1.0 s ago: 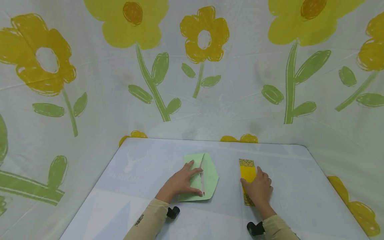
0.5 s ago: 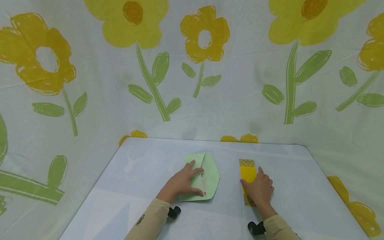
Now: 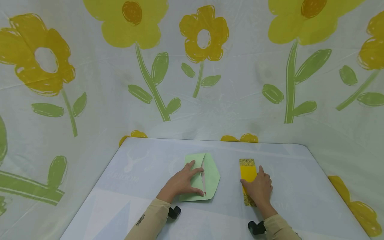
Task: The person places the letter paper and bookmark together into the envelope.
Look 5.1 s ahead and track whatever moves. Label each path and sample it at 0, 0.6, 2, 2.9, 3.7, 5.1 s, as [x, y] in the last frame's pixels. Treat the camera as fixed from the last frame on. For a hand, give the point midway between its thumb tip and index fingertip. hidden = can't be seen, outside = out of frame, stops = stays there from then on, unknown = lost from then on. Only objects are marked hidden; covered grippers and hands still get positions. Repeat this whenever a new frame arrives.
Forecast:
yellow bookmark with patterned letter paper: [249, 181] [249, 180] [245, 179] [237, 178] [228, 177] [223, 178]
right hand: [252, 175] [250, 175] [248, 171] [239, 169] [230, 169] [225, 170]

